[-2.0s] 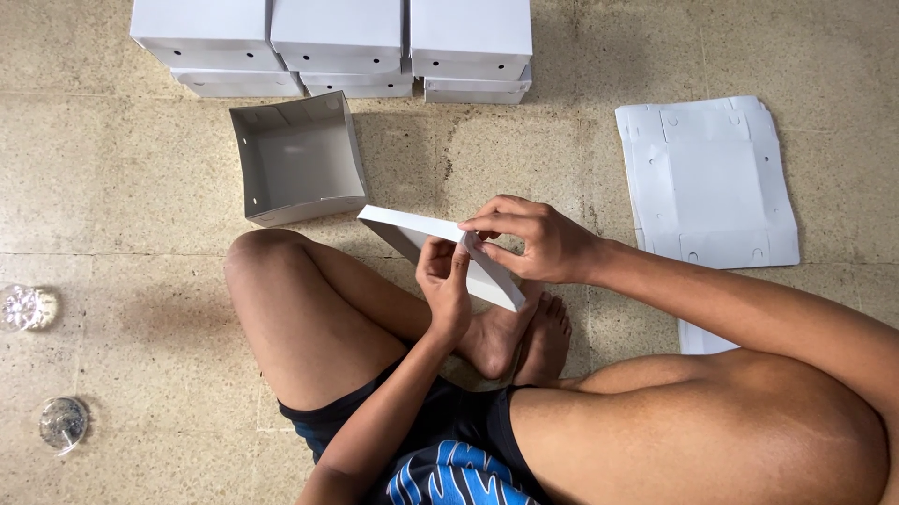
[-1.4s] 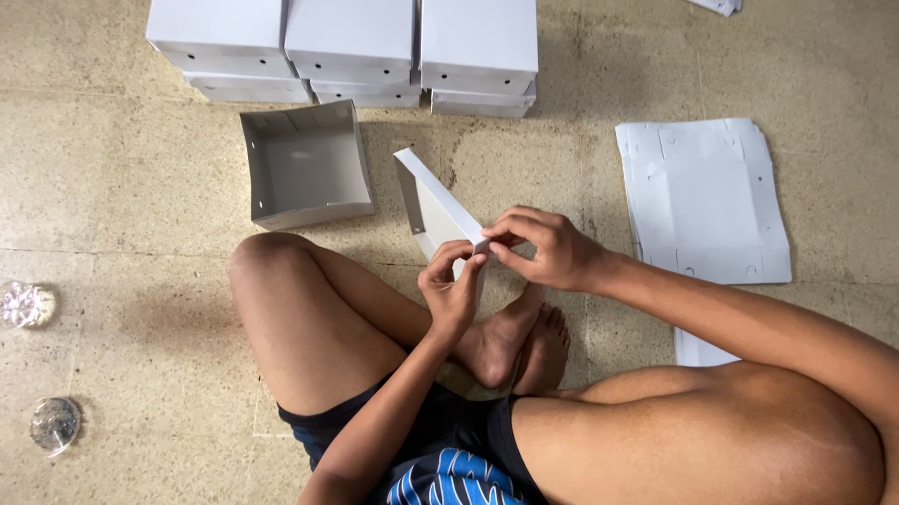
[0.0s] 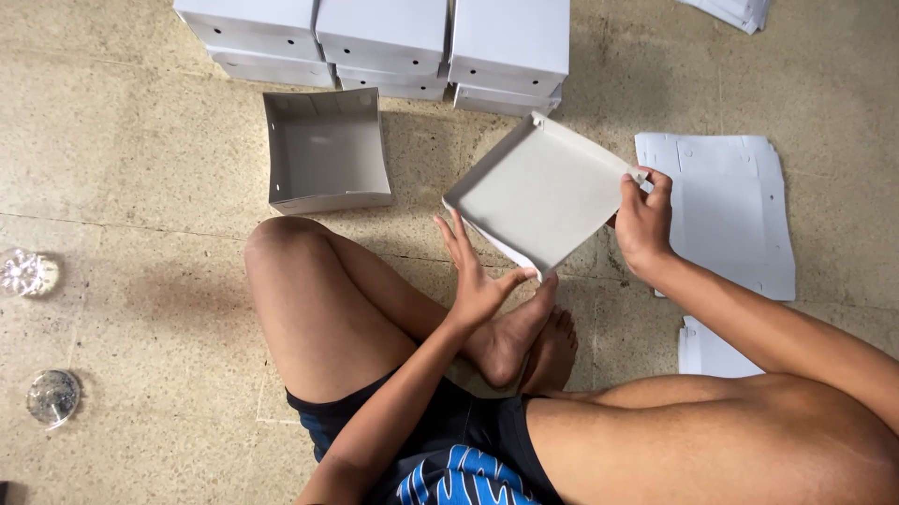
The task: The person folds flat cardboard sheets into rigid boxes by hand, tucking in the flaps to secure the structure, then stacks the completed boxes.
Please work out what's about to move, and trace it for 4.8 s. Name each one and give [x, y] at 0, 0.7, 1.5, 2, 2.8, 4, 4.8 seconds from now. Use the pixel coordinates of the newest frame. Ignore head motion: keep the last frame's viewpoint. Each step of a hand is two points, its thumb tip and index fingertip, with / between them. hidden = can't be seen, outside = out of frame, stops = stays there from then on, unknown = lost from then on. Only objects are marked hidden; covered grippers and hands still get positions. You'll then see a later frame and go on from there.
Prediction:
shallow white cardboard box lid: [541, 194] [532, 176] [508, 162] [500, 177] [539, 235] [498, 280] [507, 292]
left hand: [540, 276]/[451, 206] [487, 253]/[504, 219] [448, 225]/[475, 213] [425, 215]/[459, 210] [453, 237]/[474, 239] [432, 215]/[443, 200] [440, 215]/[456, 212]
right hand: [635, 176]/[646, 171] [614, 173]/[621, 172] [586, 190]/[589, 168] [576, 198]/[577, 181] [633, 169]/[608, 163] [570, 200]/[556, 199] [564, 225]/[554, 222]

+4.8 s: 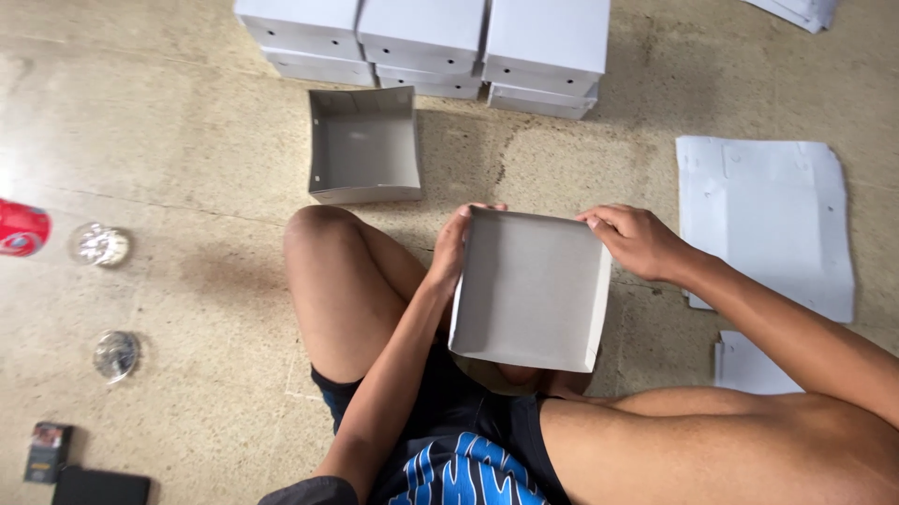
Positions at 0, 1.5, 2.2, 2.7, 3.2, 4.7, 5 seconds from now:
shallow white cardboard box lid: [531, 289] [571, 136] [480, 170] [489, 179] [473, 173] [488, 187] [510, 122]
deep white cardboard box base with holes: [364, 144] [479, 200] [471, 227] [482, 241] [510, 208] [519, 200] [562, 133]
left hand: [467, 210]/[484, 209] [444, 255]/[418, 190] [438, 233]/[375, 189] [454, 240]/[447, 197] [456, 246]/[430, 209] [507, 228]/[472, 195] [472, 186]/[472, 122]
right hand: [591, 223]/[582, 221] [607, 162]/[618, 139] [501, 233]/[490, 206] [527, 220]/[526, 175] [524, 234]/[546, 163] [526, 247]/[516, 244] [625, 174]/[574, 128]

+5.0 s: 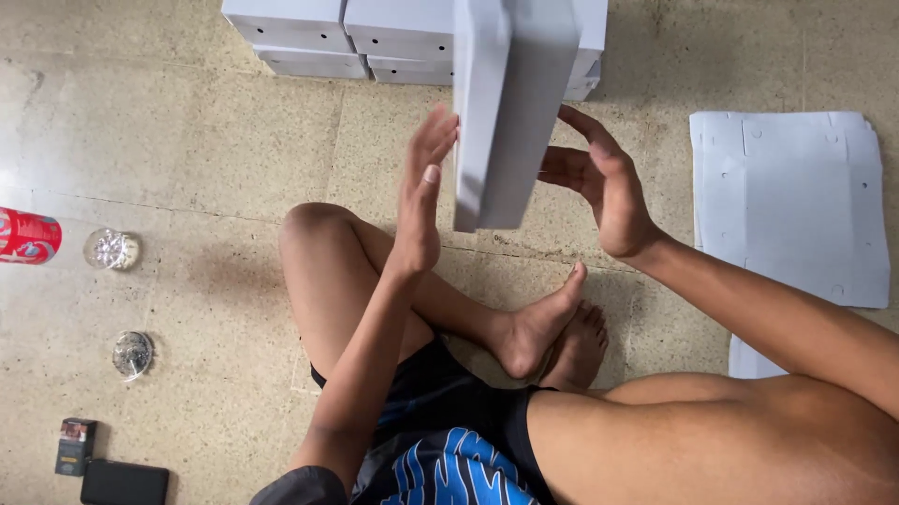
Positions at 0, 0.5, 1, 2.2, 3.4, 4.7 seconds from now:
shallow white cardboard box lid: [478, 105] [472, 163] [461, 162] [423, 82] [462, 157] [504, 136]
deep white cardboard box base with holes: [531, 112] [512, 170] [501, 165] [498, 88] [508, 159] [560, 174]
left hand: [433, 171]/[443, 108] [481, 188]/[444, 130] [465, 194]/[444, 140] [425, 140]/[435, 82] [458, 182]/[462, 150] [427, 124]/[423, 73]
right hand: [599, 150]/[555, 106] [527, 181]/[549, 105] [513, 198]/[513, 142] [583, 134]/[590, 46] [527, 165]/[523, 150] [617, 108]/[564, 116]

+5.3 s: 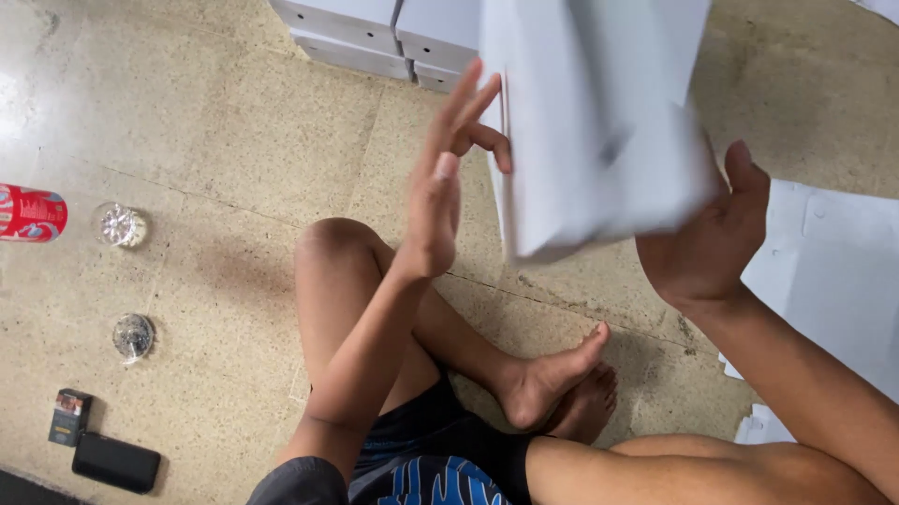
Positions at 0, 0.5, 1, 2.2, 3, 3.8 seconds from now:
shallow white cardboard box lid: [534, 126] [595, 40] outside [353, 8] hidden hidden
deep white cardboard box base with holes: [632, 140] [658, 149] [529, 51] [345, 61] hidden hidden
left hand: [453, 158]/[477, 71] [550, 200]/[577, 153] [550, 270]/[579, 247] [531, 269]/[545, 247] [510, 230]/[531, 215] [491, 219]/[502, 202]
right hand: [737, 152]/[661, 109] [622, 87]/[633, 45] outside unknown

